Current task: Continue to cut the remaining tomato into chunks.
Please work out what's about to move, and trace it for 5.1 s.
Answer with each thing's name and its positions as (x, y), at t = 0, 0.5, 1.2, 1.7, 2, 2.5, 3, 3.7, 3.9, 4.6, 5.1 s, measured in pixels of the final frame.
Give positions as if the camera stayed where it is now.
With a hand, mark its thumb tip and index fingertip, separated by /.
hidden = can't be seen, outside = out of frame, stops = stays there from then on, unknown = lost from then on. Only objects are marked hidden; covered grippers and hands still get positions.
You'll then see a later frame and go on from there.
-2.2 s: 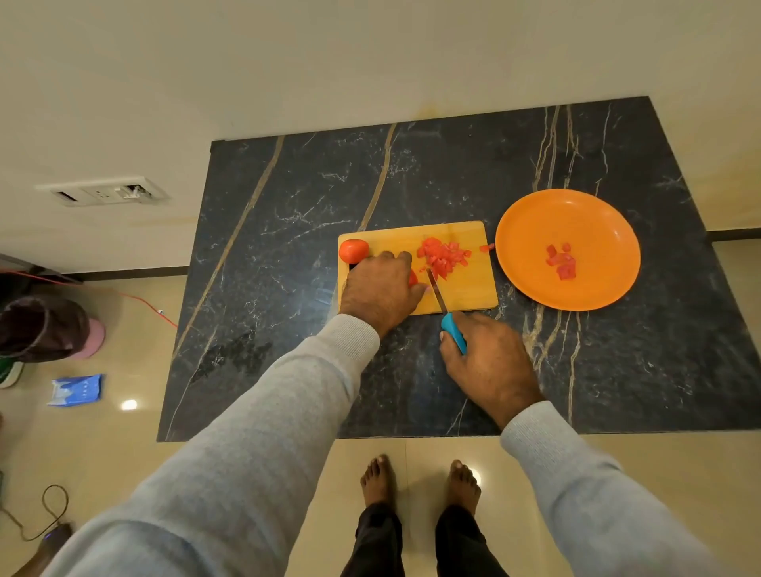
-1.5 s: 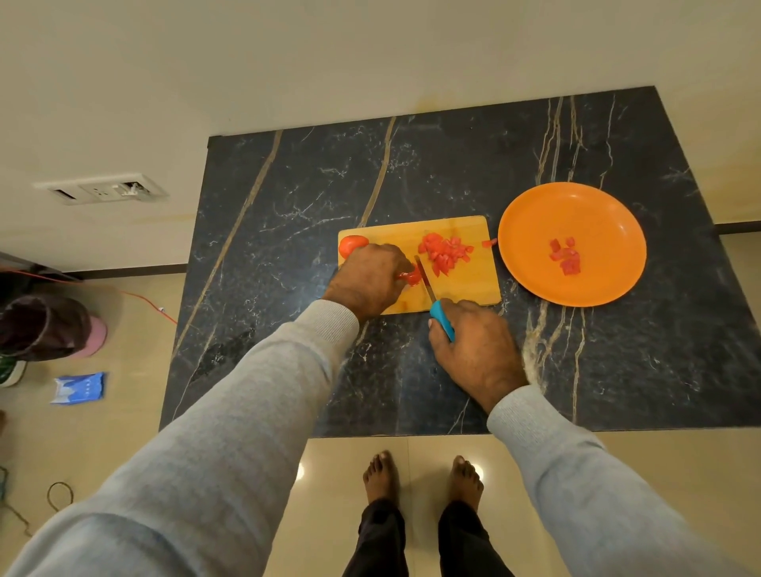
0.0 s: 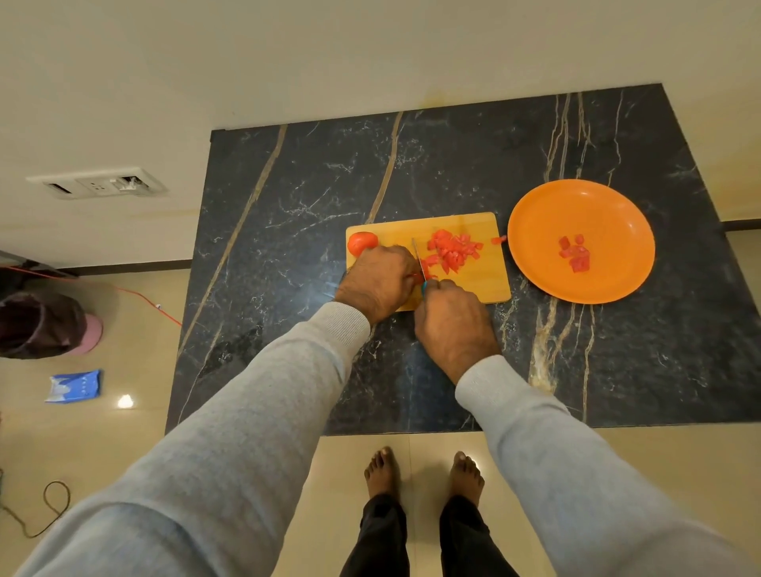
knife with blue handle: (423, 276) (434, 308) (423, 299) (422, 304) (416, 290) (422, 308) (417, 307) (423, 290) (433, 284) (449, 302) (462, 306)
sliced tomato piece: (422, 271) (415, 274) (419, 272) (413, 272) (416, 272) (415, 270) (414, 271) (427, 266) (439, 262) hidden hidden
left hand: (414, 273)/(412, 271) (409, 275)/(407, 262) (409, 274)/(405, 277) (404, 274)/(400, 269) (404, 272)/(404, 276) (404, 270)/(403, 275) (388, 267)/(391, 266) (404, 258)/(406, 256) (413, 254)/(414, 252) (419, 249)/(424, 247) (405, 263)/(411, 263)
right hand: (426, 299)/(433, 294) (431, 332)/(444, 312) (423, 322)/(430, 310) (420, 327)/(433, 306) (416, 313)/(427, 301) (427, 339)/(434, 324) (419, 330)/(430, 307) (425, 313)/(435, 298) (436, 308)/(446, 296) (456, 323)/(462, 302) (470, 331)/(479, 311)

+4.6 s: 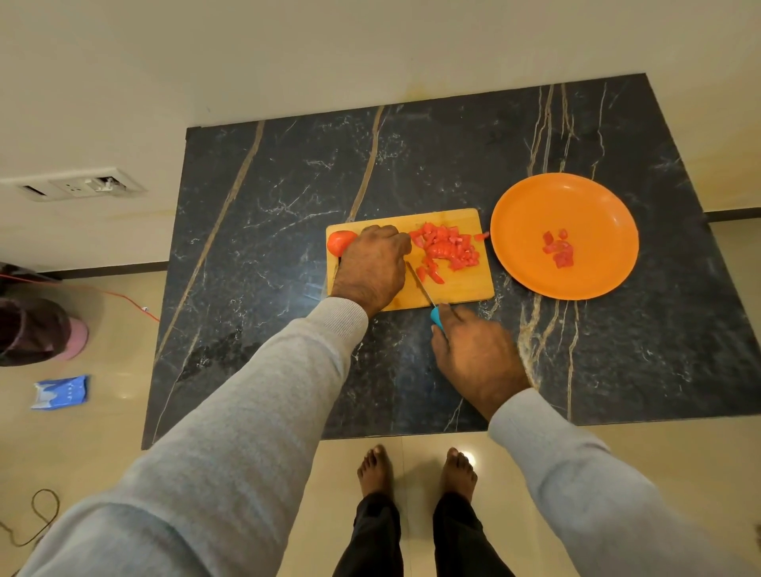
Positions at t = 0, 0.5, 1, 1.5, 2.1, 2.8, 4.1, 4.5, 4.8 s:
knife with blue handle: (430, 301) (445, 304) (408, 284) (428, 284) (431, 294) (414, 283) (412, 296) (410, 307) (402, 280)
tomato wedge: hidden hidden (345, 279) (368, 278) (405, 270) stops
left hand: (400, 247)/(405, 245) (385, 262)/(391, 262) (360, 283)/(337, 273) (378, 289)/(369, 264) (405, 273)/(400, 254) (405, 269)/(408, 257) (397, 271)/(406, 264) (392, 267)/(399, 262) (394, 267)/(398, 263)
right hand: (437, 322)/(445, 300) (453, 331)/(462, 309) (413, 304)/(422, 287) (430, 303)/(441, 287) (428, 312)/(440, 296) (410, 304)/(421, 296) (410, 326)/(422, 307) (407, 329)/(422, 311) (400, 305)/(411, 296)

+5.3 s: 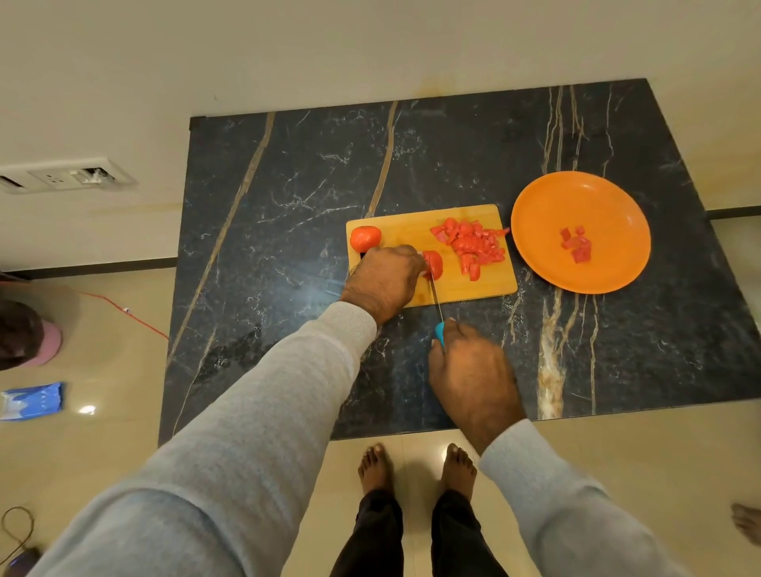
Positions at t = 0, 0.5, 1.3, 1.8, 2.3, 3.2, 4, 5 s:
knife with blue handle: (439, 309) (427, 274) (472, 287) (460, 296) (449, 287) (439, 292) (441, 314) (457, 294)
left hand: (419, 258)/(423, 258) (416, 268)/(419, 266) (414, 261)/(445, 245) (429, 256)/(402, 268) (424, 270)/(414, 248) (429, 270)/(423, 267) (431, 271)/(423, 271) (427, 272)/(428, 260)
right hand: (438, 338)/(447, 322) (428, 301)/(436, 292) (469, 305)/(480, 298) (457, 313)/(469, 303) (449, 305)/(457, 290) (433, 306)/(442, 304) (439, 335)/(444, 330) (456, 312)/(465, 298)

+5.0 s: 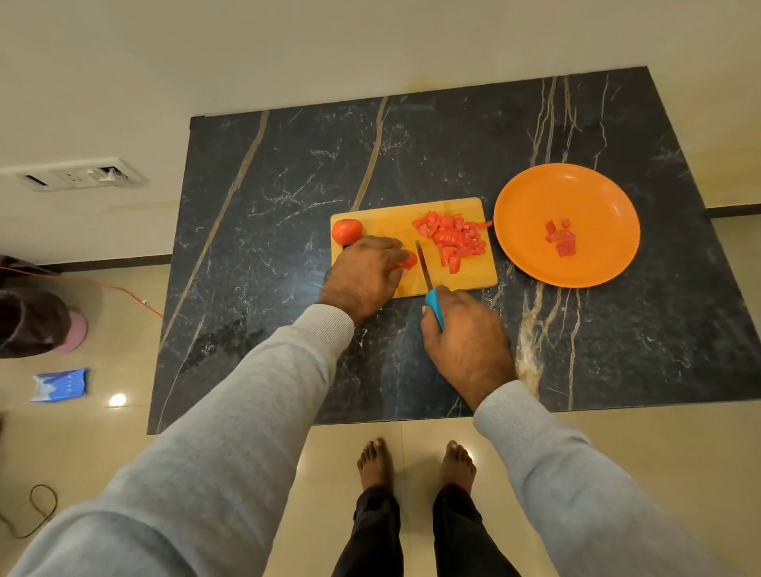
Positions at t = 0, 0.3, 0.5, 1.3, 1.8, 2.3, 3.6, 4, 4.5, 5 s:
knife with blue handle: (429, 285) (416, 276) (414, 265) (409, 283) (411, 296) (400, 272) (402, 293) (404, 305) (385, 284) (421, 274)
tomato wedge: (408, 259) (408, 258) (410, 258) (407, 259) (408, 258) (404, 258) (401, 259) (400, 258) (400, 257) (427, 254)
left hand: (403, 264)/(406, 253) (404, 263)/(402, 260) (405, 261)/(402, 261) (396, 262)/(399, 257) (398, 259)/(399, 256) (389, 265)/(391, 256) (382, 261)/(389, 260) (375, 255)/(386, 254) (358, 254)/(367, 247) (387, 257)/(390, 247)
right hand: (426, 303)/(439, 290) (414, 294)/(425, 285) (412, 290)/(422, 281) (404, 302)/(417, 291) (413, 327)/(419, 312) (400, 294)/(409, 289) (403, 320)/(412, 308) (403, 328)/(414, 310) (388, 310)/(400, 287) (426, 299)/(436, 283)

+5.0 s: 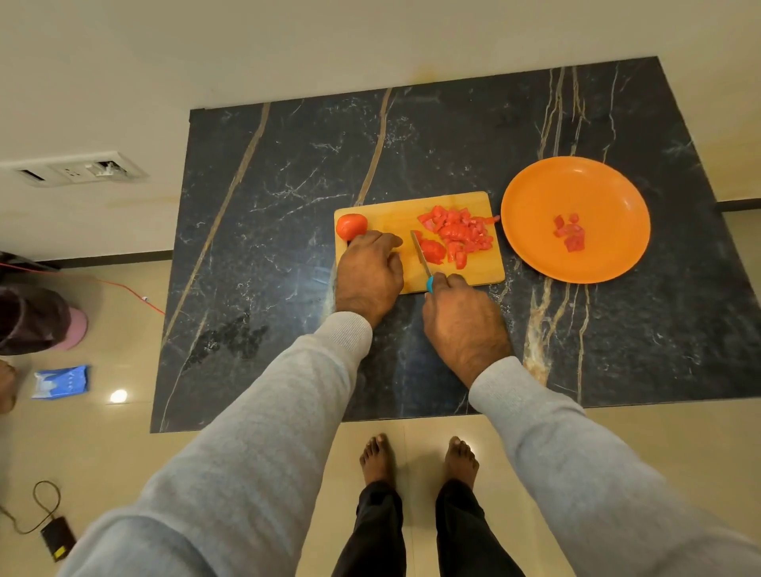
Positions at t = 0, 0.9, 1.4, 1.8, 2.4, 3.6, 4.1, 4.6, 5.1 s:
knife with blue handle: (427, 270) (389, 251) (429, 246) (429, 274) (422, 274) (405, 259) (403, 277) (415, 291) (413, 281)
rounded tomato half: (351, 226) (350, 226) (386, 244) (405, 246) (403, 249) (399, 249) (397, 249) (390, 243) (384, 252)
left hand: (392, 253)/(395, 243) (355, 237)/(344, 213) (387, 263)/(389, 232) (398, 249)/(398, 231) (397, 242)/(391, 235) (393, 245)/(392, 236) (388, 245)/(386, 236) (400, 249)/(388, 234) (386, 248)/(382, 229)
right hand: (432, 296)/(443, 279) (390, 269)/(402, 258) (428, 262)/(440, 256) (427, 288)/(437, 286) (420, 290)/(430, 282) (403, 274)/(415, 267) (403, 303)/(413, 299) (414, 307)/(425, 295) (411, 296)/(424, 291)

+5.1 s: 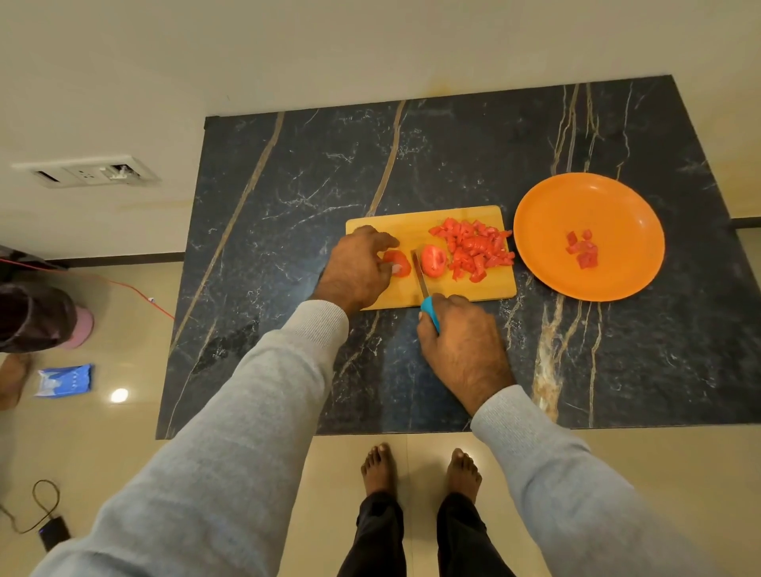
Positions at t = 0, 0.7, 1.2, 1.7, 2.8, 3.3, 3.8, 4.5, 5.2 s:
knife with blue handle: (426, 294) (416, 284) (414, 292) (404, 276) (399, 287) (397, 261) (401, 292) (389, 261) (397, 297)
left hand: (398, 260)/(394, 240) (398, 253)/(403, 250) (397, 260)/(401, 257) (393, 259)/(397, 259) (390, 261)/(391, 261) stops
right hand: (423, 309)/(436, 304) (415, 299)/(427, 298) (415, 320)/(424, 305) (403, 302)/(413, 297) (397, 314)/(407, 310) (397, 284)/(405, 277) (401, 321)/(409, 308) (392, 285)/(399, 280) (398, 328)/(406, 313)

